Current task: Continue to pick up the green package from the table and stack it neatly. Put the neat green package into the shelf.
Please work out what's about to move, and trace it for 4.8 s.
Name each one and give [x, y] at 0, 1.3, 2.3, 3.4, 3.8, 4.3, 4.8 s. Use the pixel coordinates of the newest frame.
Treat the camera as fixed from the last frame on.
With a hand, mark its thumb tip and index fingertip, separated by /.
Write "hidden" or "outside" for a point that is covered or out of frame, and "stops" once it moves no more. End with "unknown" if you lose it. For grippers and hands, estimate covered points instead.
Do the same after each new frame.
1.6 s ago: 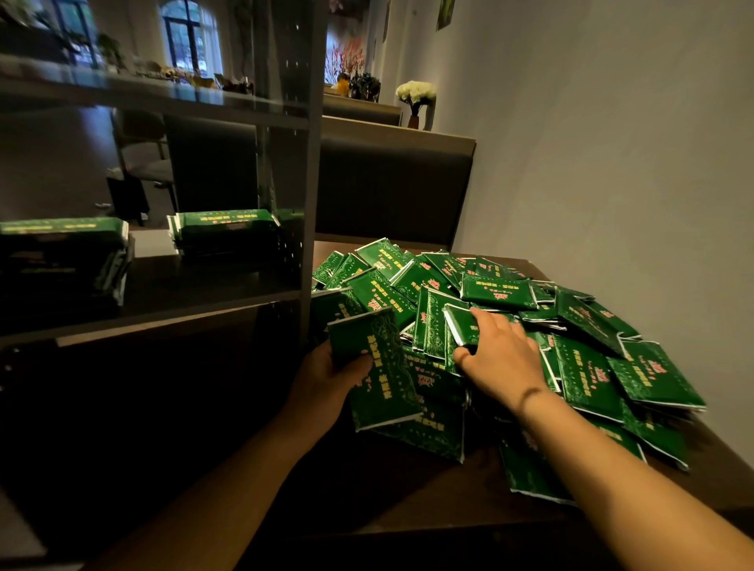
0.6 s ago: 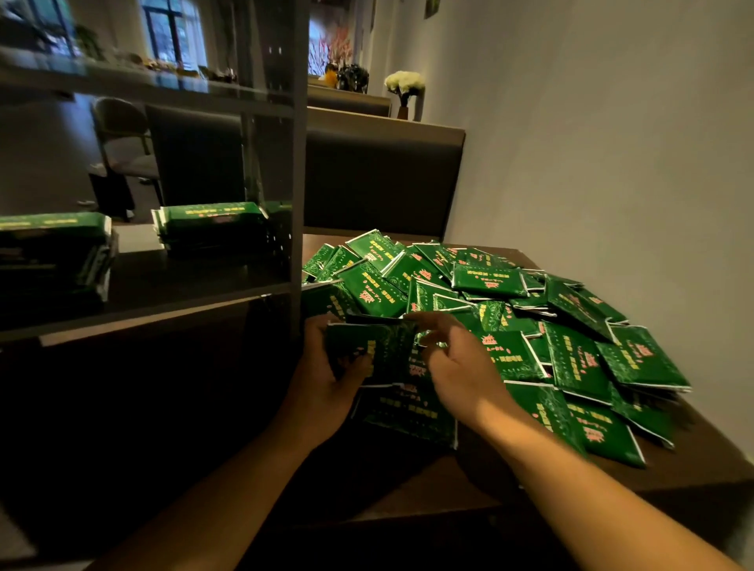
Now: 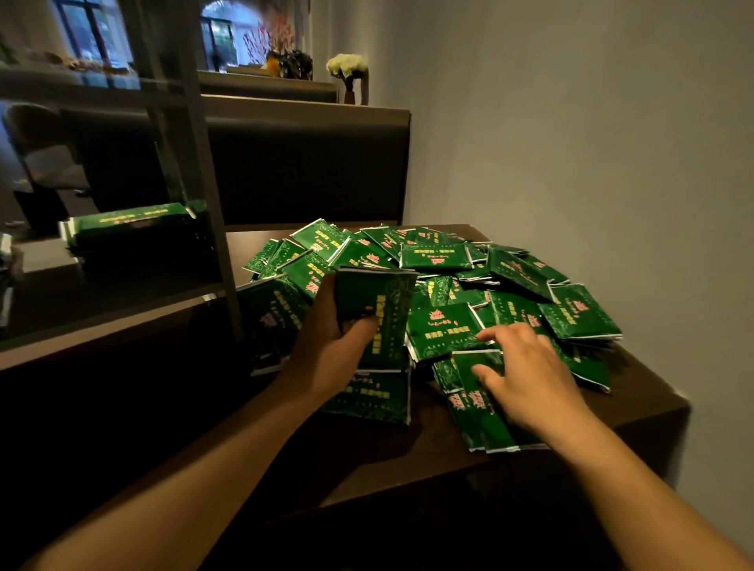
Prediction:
stack of green packages: [377, 318] [378, 330] [392, 329] [376, 311] [279, 297] [72, 279] [119, 272]
left hand: [378, 311]/[373, 283] [369, 316]/[355, 289] [392, 328]/[384, 297] [379, 308]/[367, 284] [293, 295]/[309, 295] [70, 261]/[88, 270] [63, 292]/[58, 282]
right hand: [470, 361]/[477, 327] [454, 337]/[441, 294] [436, 304]/[441, 280] [405, 313]/[419, 278] [314, 359]/[306, 295] [139, 311]/[114, 266] [166, 293]/[166, 265]

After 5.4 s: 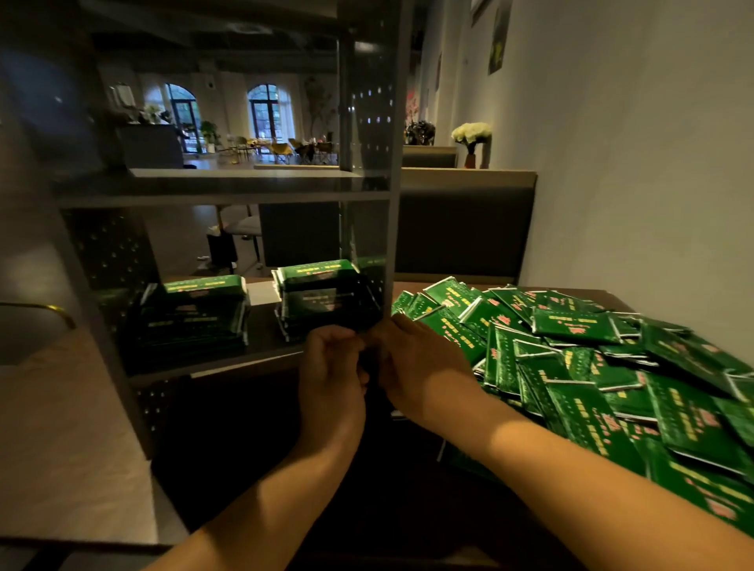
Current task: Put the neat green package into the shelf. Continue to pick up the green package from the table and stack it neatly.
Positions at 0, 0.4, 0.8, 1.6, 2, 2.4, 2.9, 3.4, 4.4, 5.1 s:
stack of green packages: hidden hidden hidden [503, 404] [504, 383] [495, 356] [512, 386] [487, 371] [501, 380] [507, 388]
green package: [595, 426] [588, 414] [582, 401] [579, 397] [598, 332] [544, 343] [522, 353] hidden hidden hidden
left hand: [349, 339]/[356, 331] [490, 416]/[492, 396] [526, 440]/[506, 381] [524, 413]/[523, 377] [487, 383]/[507, 351] [494, 364]/[501, 345] [509, 386]/[480, 325] [488, 367]/[486, 345] [499, 379]/[495, 348] [510, 391]/[503, 359]
right hand: [377, 354]/[362, 331] [526, 395]/[504, 381] [566, 420]/[558, 400] [577, 410]/[573, 374] [622, 369]/[616, 340] [553, 385]/[549, 362] [525, 389]/[522, 361] [565, 381]/[575, 348] [534, 371]/[527, 358] [521, 400]/[511, 363]

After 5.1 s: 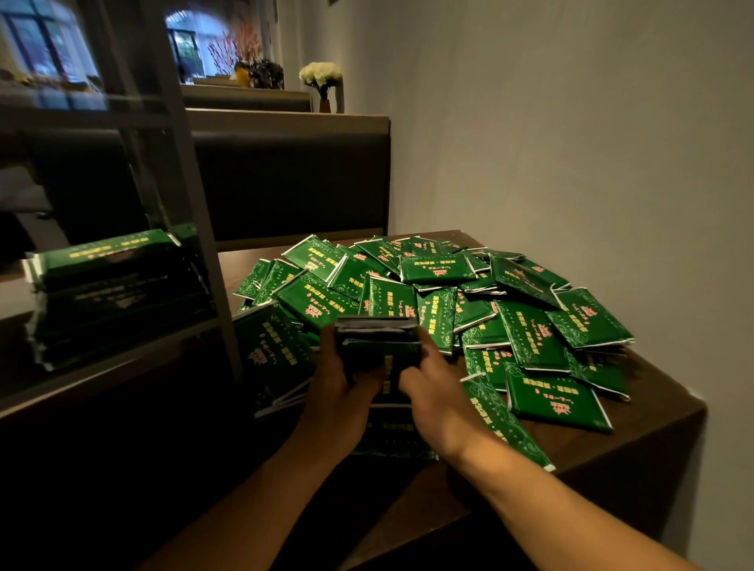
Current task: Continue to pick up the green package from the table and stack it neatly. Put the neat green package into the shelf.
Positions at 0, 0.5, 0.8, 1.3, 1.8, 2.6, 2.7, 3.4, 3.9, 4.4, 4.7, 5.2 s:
stack of green packages: [378, 357] [359, 329] [335, 322] [21, 329] outside outside outside hidden hidden hidden hidden hidden
stack of green packages: [524, 280] [524, 280] [524, 280] [524, 280] [524, 280] [524, 280] [524, 280] [524, 280] [524, 280] [516, 265] [517, 244] [454, 290]
left hand: [383, 356]/[371, 323] [356, 326]/[333, 305] [329, 317]/[330, 306] [9, 306]/[32, 297] outside outside outside [436, 313]/[459, 305] [466, 314]/[482, 306] [426, 325]/[443, 313] [449, 311]/[427, 270] [444, 315]/[444, 319]
right hand: [395, 364]/[379, 326] [387, 328]/[398, 303] [372, 327]/[400, 268] [129, 303]/[112, 270] outside outside outside [485, 289]/[470, 286] [526, 292]/[521, 265] [537, 259]/[525, 251] [540, 221]/[530, 198] [492, 257]/[497, 248]

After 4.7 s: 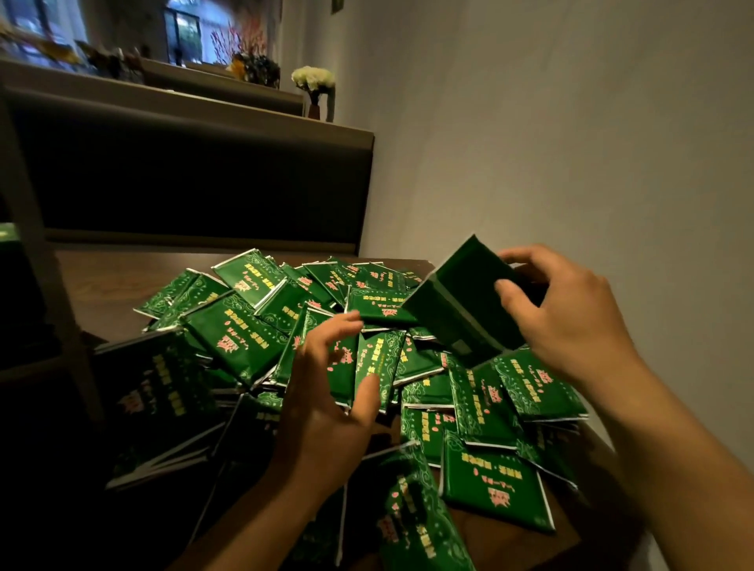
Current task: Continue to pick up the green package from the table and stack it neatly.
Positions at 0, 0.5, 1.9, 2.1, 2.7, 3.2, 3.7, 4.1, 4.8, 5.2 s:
stack of green packages: [469, 301] [389, 348] [393, 395] [397, 403] [380, 394] [382, 395] [384, 396] [384, 385] [346, 364] [373, 382]
green package: [538, 384] hidden [540, 364] [469, 377] hidden hidden hidden hidden hidden hidden
green package: hidden hidden hidden [561, 387] [524, 365] [547, 375] [500, 352] [411, 355] [432, 358] [385, 369]
left hand: [377, 375]/[359, 320] [376, 373]/[377, 378] [405, 389]/[360, 360] [405, 391]/[372, 374] [384, 397]/[361, 367] unknown
right hand: [498, 279]/[490, 250] [436, 317]/[441, 308] [540, 359]/[547, 343] [484, 364]/[485, 338] [503, 349]/[494, 335] [532, 377]/[571, 360] [489, 350]/[500, 340] [390, 367]/[416, 343] [442, 369]/[435, 353] [389, 388]/[394, 379]

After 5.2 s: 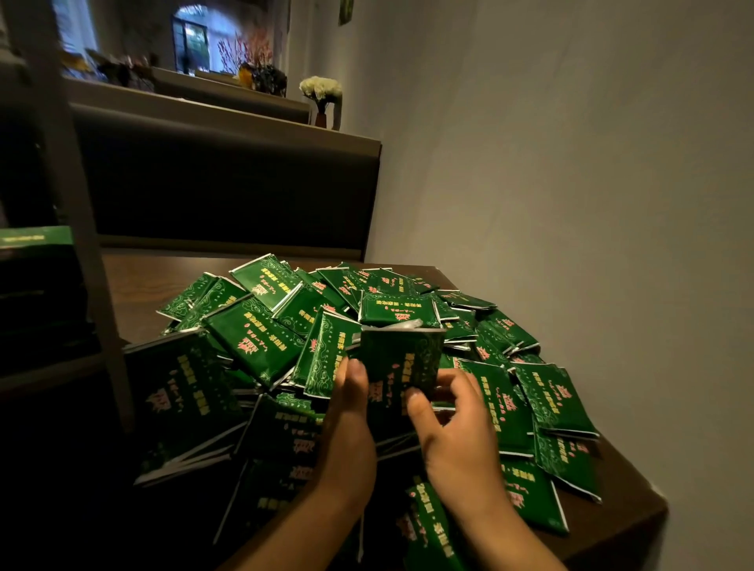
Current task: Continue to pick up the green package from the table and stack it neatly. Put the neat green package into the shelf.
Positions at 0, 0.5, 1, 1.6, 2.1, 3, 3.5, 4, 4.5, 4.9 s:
stack of green packages: [395, 383] [430, 391] [414, 372] [324, 358] outside outside outside outside hidden hidden
stack of green packages: hidden hidden hidden hidden hidden hidden hidden outside [323, 525] [313, 543]
left hand: [377, 348]/[371, 345] [418, 432]/[428, 358] [408, 402]/[408, 360] [314, 342]/[315, 339] outside unknown
right hand: [407, 390]/[413, 381] [426, 412]/[424, 371] [422, 396]/[420, 360] [371, 343]/[408, 282] outside outside outside [231, 409]/[199, 416] [405, 466]/[393, 457] [403, 541]/[420, 455]

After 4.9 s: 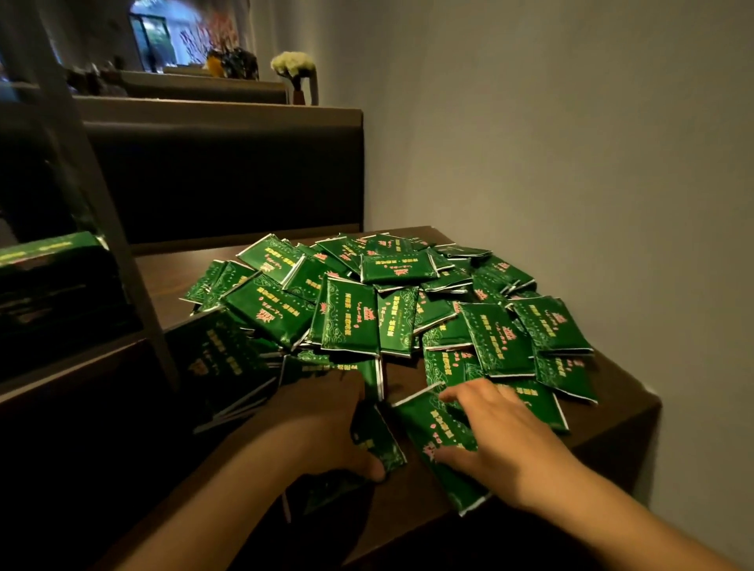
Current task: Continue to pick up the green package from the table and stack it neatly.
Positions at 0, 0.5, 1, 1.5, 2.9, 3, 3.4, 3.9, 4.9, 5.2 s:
stack of green packages: [348, 459] [355, 409] [335, 390] [356, 387] [361, 381] [362, 380] [369, 373] [392, 378] [387, 382] [386, 374]
green package: [442, 447] [430, 446] [419, 447] [403, 348] hidden hidden hidden hidden hidden hidden
green package: [497, 339] [497, 339] [497, 339] hidden [405, 345] [399, 340] hidden hidden hidden hidden
green package: [542, 406] [542, 406] [542, 406] [542, 406] [542, 406] [542, 406] [542, 406] [542, 406] [432, 341] [399, 338]
left hand: [387, 475]/[368, 396] [380, 387]/[367, 371] [346, 347]/[343, 343] [381, 361]/[363, 327] [400, 383]/[364, 333] [389, 381]/[370, 341] [391, 382]/[357, 338] [393, 386]/[387, 352] [386, 389]/[386, 350] [377, 384]/[366, 353]
right hand: [423, 448]/[430, 383] [436, 416]/[434, 341] [405, 397]/[397, 381] [398, 321]/[382, 306] [417, 338]/[396, 332] [405, 338]/[387, 327] [384, 373]/[374, 349] [411, 384]/[390, 349] [443, 336]/[432, 330] [422, 365]/[409, 341]

